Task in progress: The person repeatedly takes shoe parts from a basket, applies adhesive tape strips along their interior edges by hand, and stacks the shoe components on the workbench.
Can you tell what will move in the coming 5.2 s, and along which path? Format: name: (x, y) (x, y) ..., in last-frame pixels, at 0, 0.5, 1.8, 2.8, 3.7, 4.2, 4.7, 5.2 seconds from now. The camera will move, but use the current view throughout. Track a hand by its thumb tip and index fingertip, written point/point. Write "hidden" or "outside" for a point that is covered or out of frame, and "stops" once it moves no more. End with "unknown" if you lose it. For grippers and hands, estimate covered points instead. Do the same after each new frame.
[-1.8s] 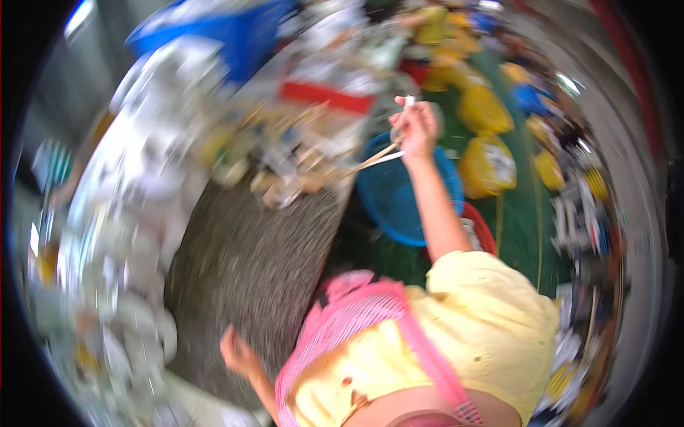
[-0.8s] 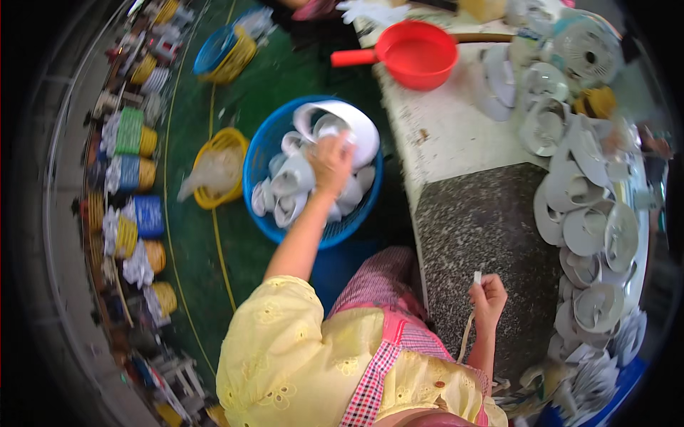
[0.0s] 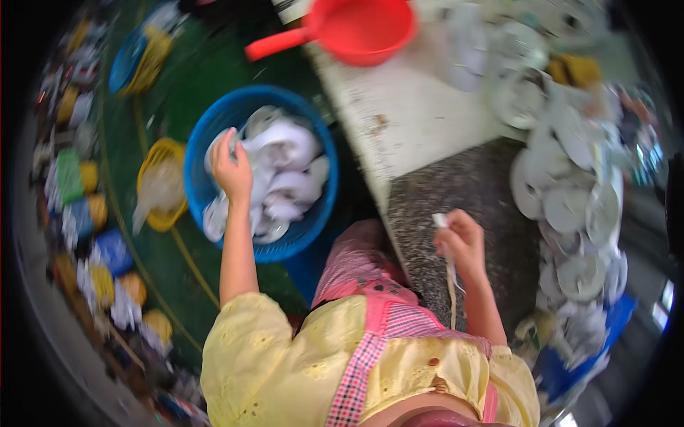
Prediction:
long white adhesive tape strip with tan backing: (452, 290) (495, 326) (505, 304) (499, 296) stops
white shoe upper: (470, 41) (467, 35) (502, 215) (493, 212) (491, 202) (423, 104) stops
left hand: (244, 144)/(238, 133) (470, 29)/outside (476, 258)/(478, 248) (475, 233)/(471, 232) (479, 227)/(483, 221) (427, 127)/(427, 109) (467, 240)/(464, 235) (463, 246)/(458, 245)
right hand: (440, 231)/(443, 230) (468, 269)/(470, 271) (473, 266)/(474, 266) (483, 236)/(482, 234) (483, 222)/(484, 224) (474, 244)/(476, 243) (474, 258)/(473, 255) (473, 257)/(474, 253)

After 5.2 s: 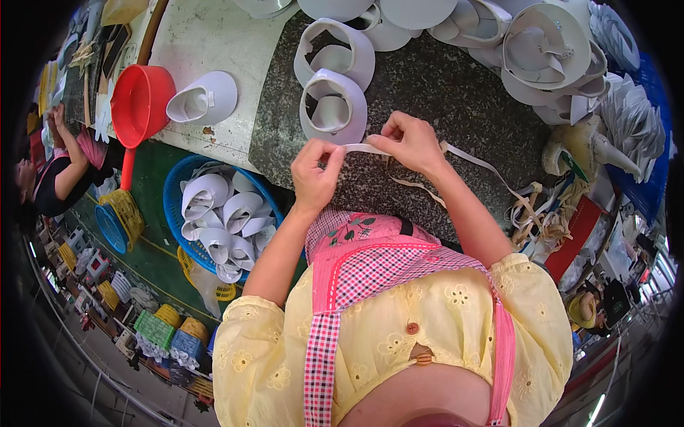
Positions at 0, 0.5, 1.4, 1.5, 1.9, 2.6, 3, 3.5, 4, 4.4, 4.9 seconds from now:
long white adhesive tape strip with tan backing: (454, 151) (442, 149) (441, 148) (440, 147) (443, 146) (446, 144) (475, 129) (459, 146) (464, 141) (415, 143) (441, 137)
white shoe upper: (332, 108) (332, 111) (333, 108) (334, 108) (329, 106) (336, 108) (197, 106) (211, 90) (209, 97) stops
left hand: (343, 148)/(338, 152) (327, 140)/(322, 141) (338, 133)/(335, 123) (337, 132)/(336, 125) (334, 130)/(333, 124) (345, 135)/(344, 129) (231, 125)/(221, 119) (252, 102)/(236, 86) (362, 122)/(360, 123) (347, 125)/(344, 127) (331, 105)/(327, 105)
right hand: (371, 146)/(384, 136) (358, 134)/(362, 132) (357, 127)/(363, 124) (357, 127)/(363, 124) (358, 129)/(363, 127) (355, 134)/(362, 127) (403, 96)/(409, 98) (377, 121)/(379, 118) (373, 133)/(376, 127) (403, 109)/(408, 103) (350, 112)/(356, 107)

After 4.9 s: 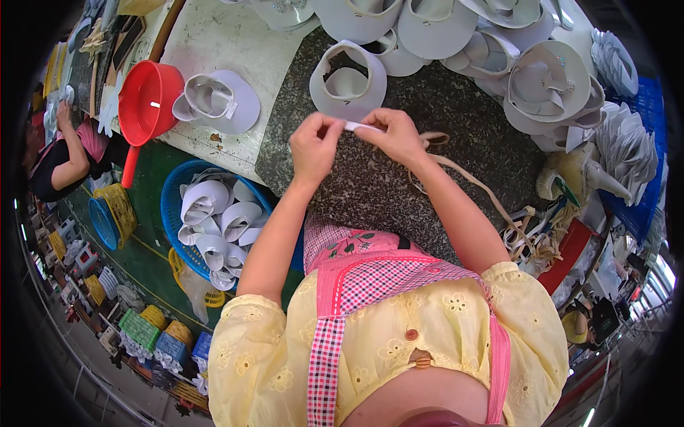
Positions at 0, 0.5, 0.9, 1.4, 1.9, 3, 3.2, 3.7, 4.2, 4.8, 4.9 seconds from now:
long white adhesive tape strip with tan backing: (444, 161) (439, 157) (441, 157) (439, 159) (449, 162) (399, 193) (384, 198) (375, 223) (364, 253) (417, 258) (428, 254)
white shoe upper: (184, 108) (184, 108) (184, 108) (184, 108) (184, 108) (164, 297) (179, 283) (187, 248) stops
white shoe upper: (221, 101) (221, 101) (221, 101) (221, 101) (221, 101) (164, 292) (181, 278) (195, 235) stops
white shoe upper: (347, 81) (345, 78) (348, 79) (346, 78) (215, 99) (162, 287) (182, 274) (202, 228) stops
left hand: (342, 123)/(338, 124) (345, 101)/(336, 104) (338, 102)/(332, 99) (342, 100)/(343, 97) (225, 108)/(208, 96) (168, 275)/(162, 287) (188, 262)/(183, 271) (201, 227)/(197, 221) (298, 214)/(300, 214) (409, 229)/(410, 216) (410, 228)/(410, 221)
right hand: (360, 132)/(365, 127) (361, 103)/(370, 104) (356, 102)/(369, 99) (351, 102)/(364, 99) (389, 117)/(399, 125) (365, 138)/(374, 145) (343, 137)/(352, 142) (289, 172)/(298, 171) (307, 204)/(317, 205) (414, 210)/(418, 217) (420, 213)/(421, 217)

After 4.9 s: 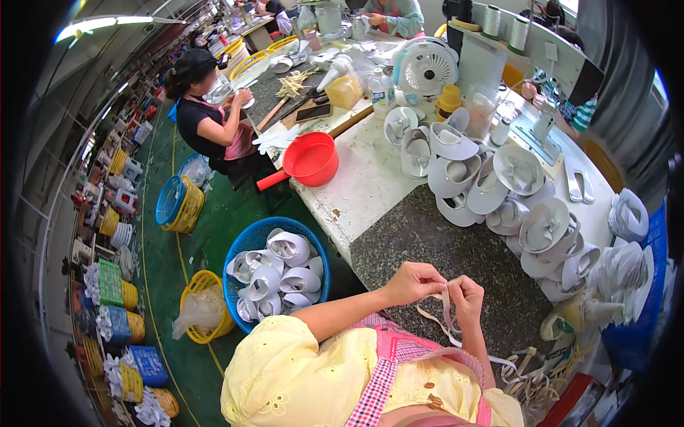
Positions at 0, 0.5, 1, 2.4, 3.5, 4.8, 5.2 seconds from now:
long white adhesive tape strip with tan backing: (446, 315) (487, 317) (465, 293) (491, 310) (482, 309) (463, 299) (448, 300)
white shoe upper: (453, 141) (453, 141) (453, 141) (453, 141) (453, 141) (426, 238) (424, 241)
left hand: (441, 286)/(442, 283) (442, 253)/(443, 252) (427, 274)/(437, 273) (434, 265)/(437, 262) (440, 255)/(442, 260) (417, 248)/(423, 241) (412, 257)/(407, 259)
right hand: (449, 283)/(449, 288) (456, 278)/(461, 267) (455, 272)/(459, 270) (447, 265)/(451, 261) (443, 273)/(458, 252) (449, 265)/(453, 267) (426, 262)/(429, 264)

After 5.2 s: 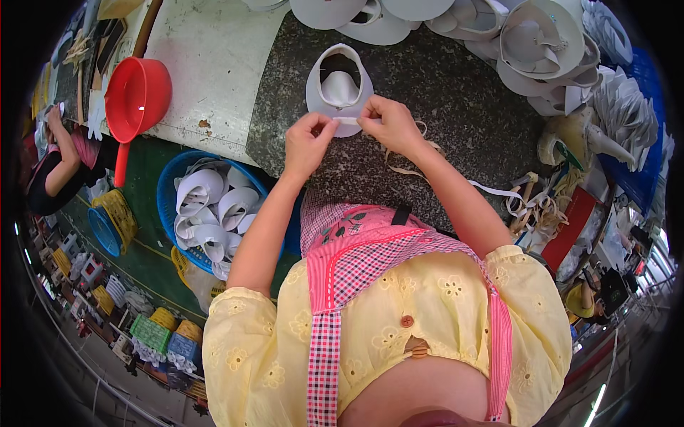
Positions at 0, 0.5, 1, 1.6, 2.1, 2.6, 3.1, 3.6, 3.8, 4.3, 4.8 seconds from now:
long white adhesive tape strip with tan backing: (417, 160) (423, 139) (420, 138) (415, 172) (434, 180) (438, 160) (439, 179) (427, 168) (431, 155) (430, 139) (426, 140)
white shoe upper: (340, 89) (339, 88) (339, 87) (315, 82) (190, 59) stops
white shoe upper: outside outside outside outside outside outside (340, 96) (339, 96) (337, 98) (341, 95) (334, 90)
left hand: (335, 122)/(330, 125) (336, 111)/(328, 114) (338, 109)/(326, 109) (312, 100)/(307, 90) outside outside (355, 106)/(357, 97) (345, 128)/(342, 132) (339, 125)/(335, 127) (325, 120)/(316, 121) (338, 111)/(333, 110)
right hand: (361, 121)/(365, 118) (356, 111)/(362, 106) (347, 110)/(359, 103) (394, 122)/(407, 121) (394, 114)/(404, 110) (404, 95)/(410, 91) (391, 125)/(393, 123) (367, 127)/(370, 118) (363, 122)/(369, 112) (358, 110)/(365, 105) (363, 104)/(371, 100)

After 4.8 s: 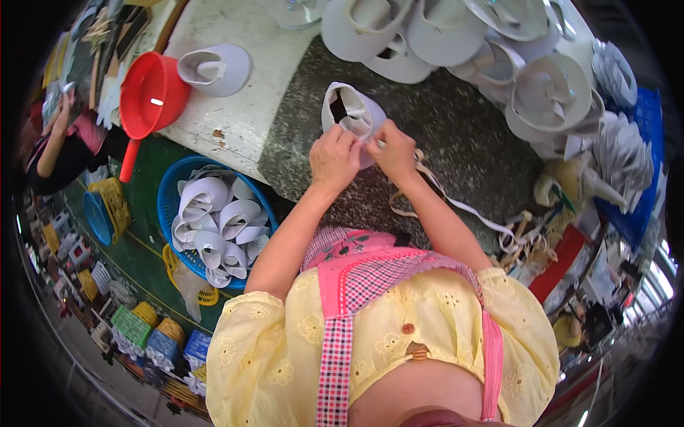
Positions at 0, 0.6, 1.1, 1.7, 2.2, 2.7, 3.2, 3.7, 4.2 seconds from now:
long white adhesive tape strip with tan backing: (433, 178) (443, 211) (443, 205) (441, 214) (469, 218) (440, 223) (434, 219) (425, 200) (443, 205)
white shoe upper: (353, 121) (206, 57) (215, 63) stops
white shoe upper: outside outside outside (374, 154) (381, 151) (381, 151) (381, 151) (381, 151) (371, 147)
left hand: (354, 141)/(349, 140) (251, 21)/(248, 6) outside (383, 137)/(382, 128) (383, 166)/(379, 168) (382, 179)/(380, 177) (372, 183)/(370, 178) (377, 191)/(372, 188) (372, 167)/(368, 165)
right hand: (378, 137)/(385, 134) (405, 135)/(410, 138) (411, 135)/(416, 135) (405, 159)/(406, 155) (391, 173)/(394, 158) (393, 180)/(383, 188) (383, 182)/(378, 183) (427, 179)/(425, 169) (390, 161)/(395, 155)

